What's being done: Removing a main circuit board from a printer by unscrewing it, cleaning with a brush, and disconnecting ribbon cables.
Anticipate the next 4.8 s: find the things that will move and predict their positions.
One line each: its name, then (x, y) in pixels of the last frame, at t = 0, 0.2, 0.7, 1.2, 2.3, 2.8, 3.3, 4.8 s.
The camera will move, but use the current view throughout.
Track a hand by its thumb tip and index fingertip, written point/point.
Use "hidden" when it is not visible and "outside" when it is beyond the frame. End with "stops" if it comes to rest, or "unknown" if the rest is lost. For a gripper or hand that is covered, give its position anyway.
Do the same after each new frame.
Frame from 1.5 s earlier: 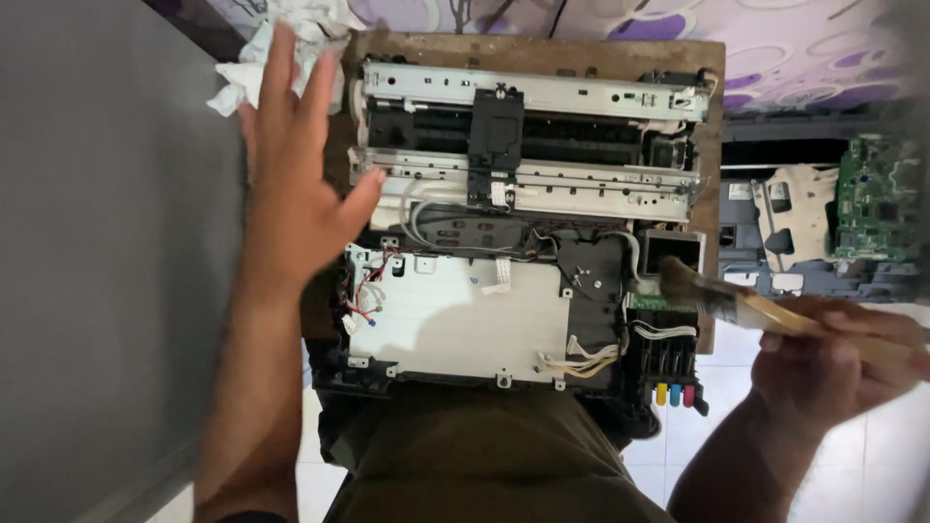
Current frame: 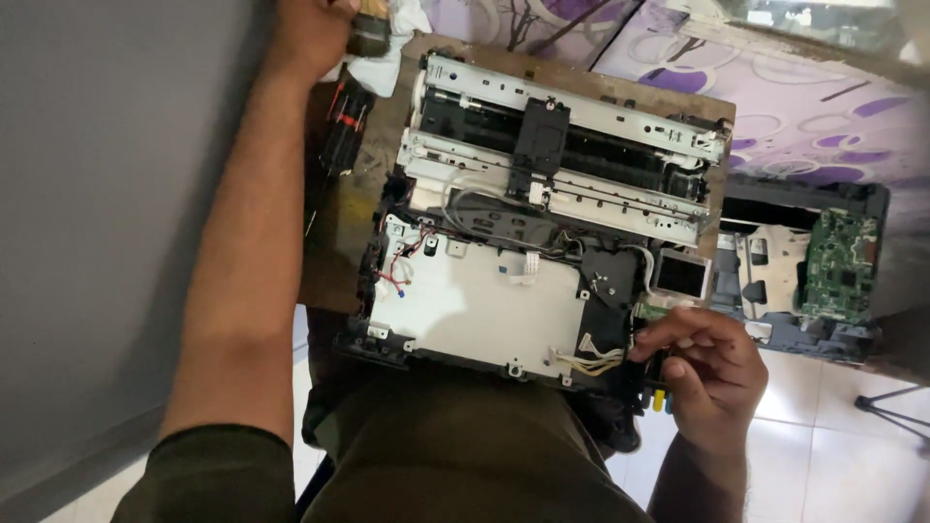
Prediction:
wooden paintbrush with red tip: (368, 20) (357, 21) (353, 23) (353, 23) hidden (336, 200) (503, 374) (445, 359)
left hand: outside (341, 8)/(338, 5) (318, 117)/(301, 81) (310, 185)/(311, 165) unknown
right hand: (669, 359)/(679, 314) (661, 352)/(672, 310) (672, 363)/(678, 320) (724, 389)/(722, 349) (737, 383)/(744, 348) (658, 387)/(676, 339) (490, 385)/(521, 324) (456, 338)/(433, 324)

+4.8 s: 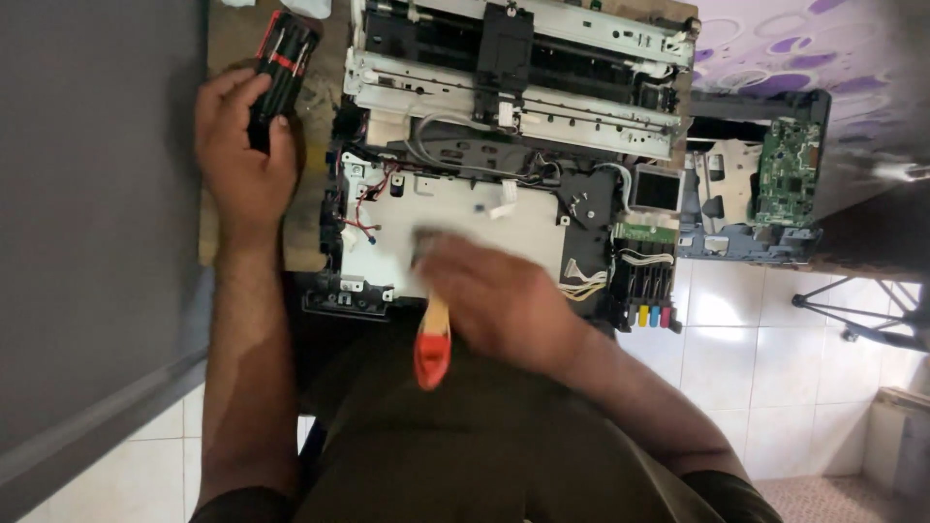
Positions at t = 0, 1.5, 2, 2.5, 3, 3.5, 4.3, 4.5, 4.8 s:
wooden paintbrush with red tip: (434, 305) (423, 188) (404, 198) (437, 219) (474, 197) outside (243, 9) stops
red wires with blue connector: (360, 208) (372, 212) (375, 177) (374, 201) (362, 198) stops
left hand: (271, 117)/(265, 79) (379, 168)/(379, 175) (383, 159)/(379, 164) (383, 196)/(384, 190) (500, 237)/(477, 217) outside (323, 107)/(319, 73) (346, 100)/(334, 60) (273, 125)/(317, 78)
right hand: (443, 282)/(416, 270) (403, 222)/(403, 195) (380, 234)/(392, 212) (403, 261)/(445, 252) (452, 259)/(468, 233) (627, 292)/(637, 234) (739, 268)/(770, 216) (733, 312)/(747, 231) (749, 333)/(707, 221)

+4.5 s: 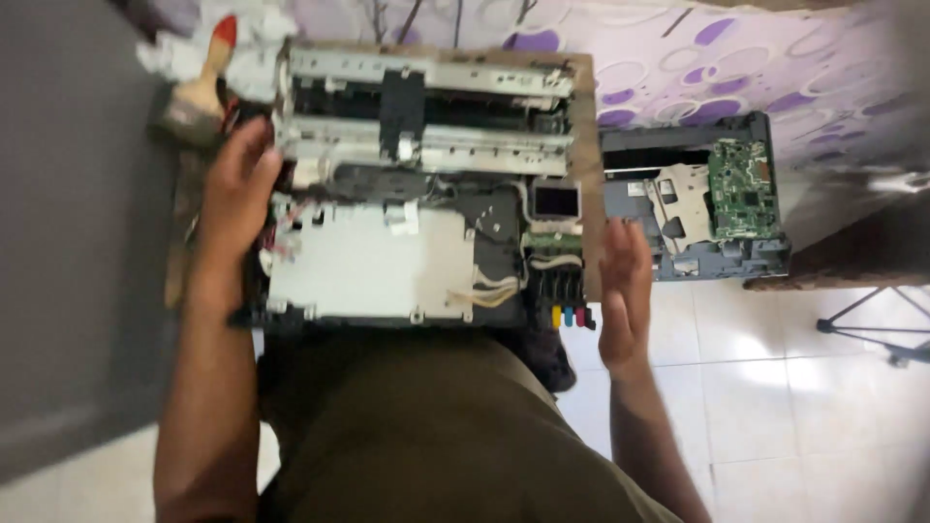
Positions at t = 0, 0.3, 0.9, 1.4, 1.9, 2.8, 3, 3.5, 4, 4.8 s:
green main circuit board: (743, 189) (743, 189) (743, 189) (743, 189) (753, 181) (741, 205) (750, 221) (570, 208) (323, 240) (244, 221)
yellow wire bundle with connector: (487, 296) (487, 296) (487, 296) (487, 296) (487, 296) (487, 296) (487, 296) (487, 296) (479, 291) (466, 283)
left hand: (266, 151)/(259, 123) (205, 177)/(254, 141) (238, 176)/(268, 137) (234, 183)/(255, 162) unknown
right hand: (621, 295)/(637, 223) (647, 316)/(608, 221) (634, 285)/(602, 207) (717, 204)/(780, 188) (721, 200)/(796, 191) (700, 246)/(765, 211) (666, 248)/(733, 199) (529, 290)/(573, 179) (385, 356)/(406, 200) (477, 293)/(459, 247)

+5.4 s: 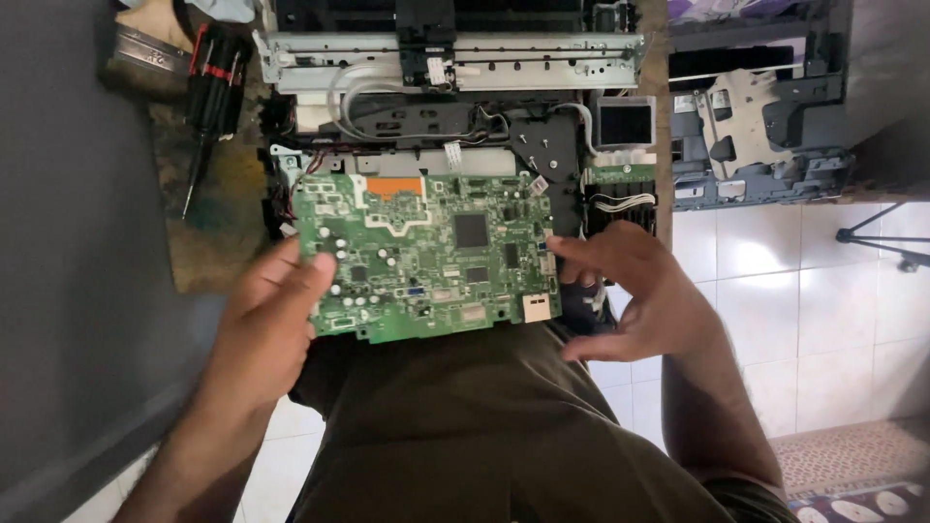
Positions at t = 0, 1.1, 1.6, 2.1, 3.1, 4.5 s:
green main circuit board: (429, 253) (431, 246) (431, 241) (428, 232) (423, 225) (423, 234)
red wires with blue connector: (308, 167) (308, 167) (282, 186) (281, 184) (283, 195) hidden
left hand: (317, 262)/(294, 237) (328, 259)/(327, 209) (332, 249)/(308, 212) (326, 250)/(301, 205) (323, 267)/(306, 220) (414, 162)/(463, 159)
right hand: (561, 357)/(555, 246) (527, 322)/(523, 294) (521, 315)/(520, 288) (519, 301)/(517, 277) (510, 291)/(506, 269) (509, 290)/(508, 269)

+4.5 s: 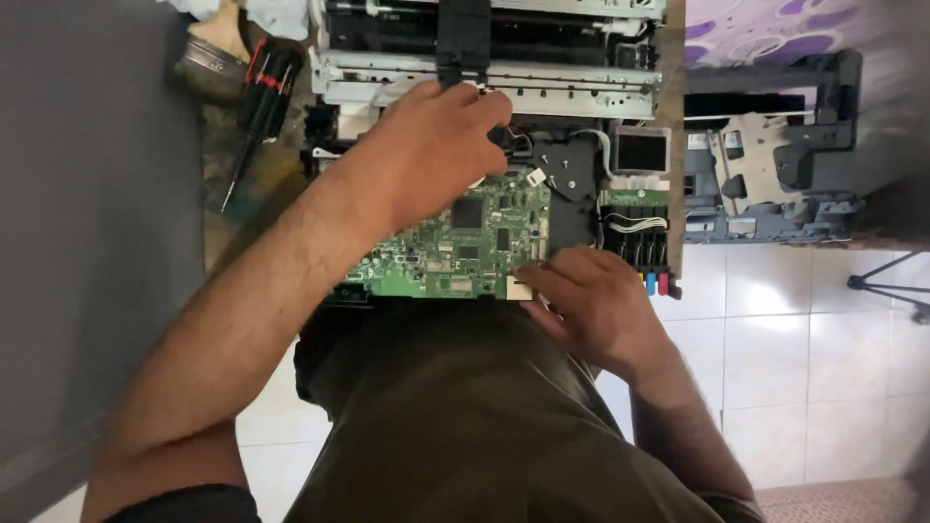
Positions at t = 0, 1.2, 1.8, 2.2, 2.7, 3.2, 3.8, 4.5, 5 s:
white wire bundle with connector: hidden hidden (567, 270) (567, 270) (567, 270) (567, 270) (562, 255) (553, 257) (549, 250)
left hand: (439, 173)/(486, 173) (430, 155)/(480, 117) (384, 222)/(402, 173) (218, 139)/(196, 83) (228, 160)/(210, 128) (223, 166)/(209, 139) (228, 160)/(217, 131) (225, 159)/(222, 137) (228, 159)/(225, 138)
right hand: (521, 298)/(521, 278) (521, 295)/(521, 271) (555, 309)/(588, 221) (559, 298)/(571, 240) (551, 285)/(571, 236) (564, 259)/(567, 262) (551, 254)/(559, 249) (542, 241)/(554, 259) (533, 236)/(549, 258)

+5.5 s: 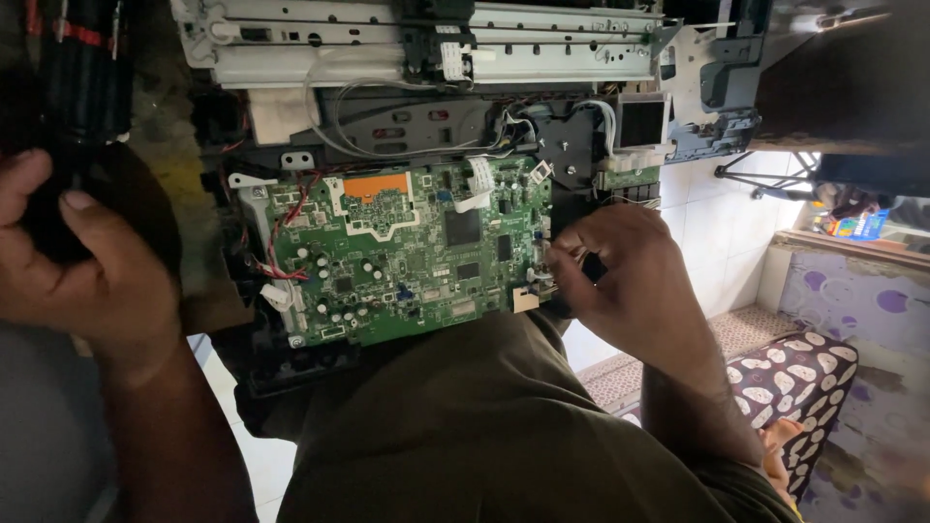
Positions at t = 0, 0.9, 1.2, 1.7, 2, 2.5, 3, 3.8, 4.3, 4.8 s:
white wire bundle with connector: (551, 253) (553, 255) (553, 254) (547, 259) (547, 259) (546, 257) (543, 260) (542, 254) (574, 254) (574, 254)
yellow wire bundle with connector: (542, 286) (542, 286) (546, 278) (547, 290) (547, 290) (547, 290) (547, 290) (554, 286) (559, 284) (562, 283)
left hand: (61, 196)/(39, 159) (52, 201)/(40, 158) (65, 198)/(47, 158) (62, 195)/(45, 155) (59, 197)/(45, 161) (64, 196)/(44, 156) (63, 197)/(44, 157) (61, 197)/(45, 154) (66, 196)/(54, 158) (71, 197)/(59, 155)
right hand: (544, 252)/(560, 266) (542, 250)/(557, 264) (535, 286)/(548, 268) (550, 265)/(555, 265) (556, 263)/(559, 266) (550, 261)/(558, 268) (547, 262)/(560, 270) (546, 249)/(561, 276) (567, 298)/(585, 281) (570, 277)/(572, 282)

